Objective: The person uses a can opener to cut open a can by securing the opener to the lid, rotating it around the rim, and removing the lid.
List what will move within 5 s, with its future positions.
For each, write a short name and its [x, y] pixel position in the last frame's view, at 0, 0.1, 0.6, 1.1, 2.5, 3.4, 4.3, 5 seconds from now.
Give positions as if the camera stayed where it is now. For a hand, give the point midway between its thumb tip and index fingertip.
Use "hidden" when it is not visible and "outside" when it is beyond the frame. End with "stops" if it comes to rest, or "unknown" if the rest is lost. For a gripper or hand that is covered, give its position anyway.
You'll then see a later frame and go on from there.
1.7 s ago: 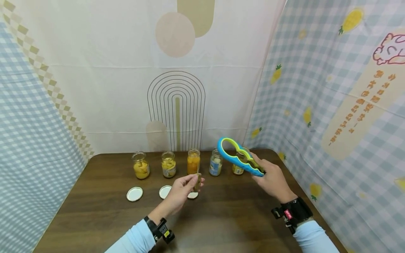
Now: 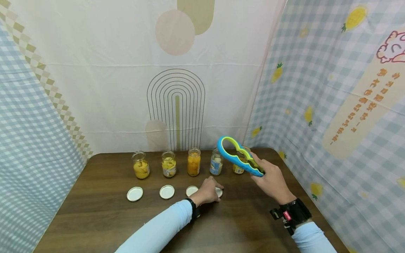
blue and green jar opener: [240, 156] [240, 156] [239, 157] [241, 156] [257, 157] [259, 158] [265, 152] [255, 157]
glass fruit jar with yellow label: [239, 166] [239, 166] [239, 166] [239, 166] [239, 166] [242, 157] [238, 170] [218, 184]
gold lid with white underside: [245, 150] [245, 150] [245, 150] [245, 150] [245, 150] [246, 150] [243, 162] [223, 175]
left hand: [224, 195] [224, 192] [224, 191] [222, 184] [227, 190] [244, 157] [242, 169] [223, 183]
right hand: [253, 163] [253, 163] [252, 164] [254, 162] [268, 165] [271, 166] [274, 161] [265, 166]

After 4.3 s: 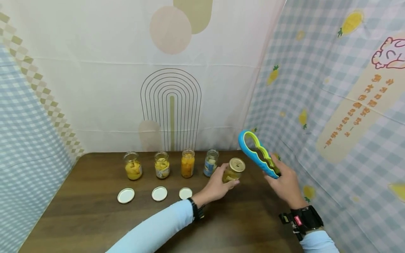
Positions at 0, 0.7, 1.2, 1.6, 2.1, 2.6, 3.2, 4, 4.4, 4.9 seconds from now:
blue and green jar opener: [259, 154] [250, 159] [222, 176] [215, 181] [217, 182] [218, 187] [215, 189] [243, 170] [245, 171] [249, 170]
glass fruit jar with yellow label: [232, 173] [211, 189] [211, 191] [210, 195] [212, 197] [213, 206] [211, 208] [195, 190] [196, 190] [222, 184]
gold lid with white underside: [237, 165] [217, 178] [219, 179] [219, 181] [220, 183] [221, 188] [218, 190] [246, 171] [248, 171] [252, 171]
left hand: [236, 172] [217, 186] [218, 187] [219, 189] [220, 192] [220, 198] [217, 200] [200, 188] [202, 188] [226, 181]
right hand: [268, 164] [259, 169] [237, 180] [231, 186] [235, 187] [235, 189] [232, 190] [257, 178] [260, 178] [263, 178]

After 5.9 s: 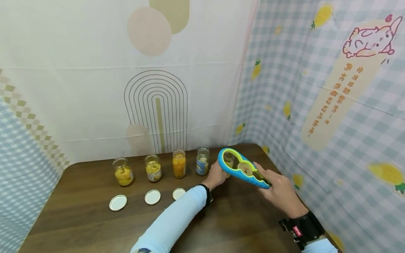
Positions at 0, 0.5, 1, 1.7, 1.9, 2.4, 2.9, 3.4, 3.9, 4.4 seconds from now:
blue and green jar opener: [243, 168] [243, 168] [241, 169] [235, 170] [233, 171] [224, 177] [217, 182] [217, 182] [225, 172] [243, 164]
gold lid with white underside: [245, 169] [244, 168] [242, 170] [236, 171] [234, 172] [225, 178] [219, 185] [219, 185] [210, 189] [195, 189]
right hand: [258, 175] [256, 174] [255, 175] [250, 175] [248, 176] [239, 180] [233, 184] [233, 184] [242, 175] [257, 170]

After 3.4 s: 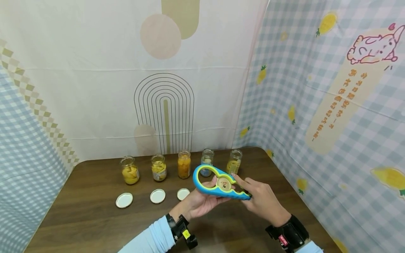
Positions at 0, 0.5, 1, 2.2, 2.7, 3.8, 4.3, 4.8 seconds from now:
blue and green jar opener: [221, 183] [230, 173] [247, 166] [250, 166] [249, 165] [259, 162] [261, 165] [261, 170]
gold lid with white underside: [224, 184] [215, 187] [200, 188] [236, 201] [238, 191] stops
left hand: [224, 176] [219, 181] [203, 187] [239, 202] [242, 192] [238, 190] [212, 203] [198, 206]
right hand: [237, 185] [246, 176] [261, 171] [263, 173] [262, 173] [266, 170] [268, 174] [267, 182]

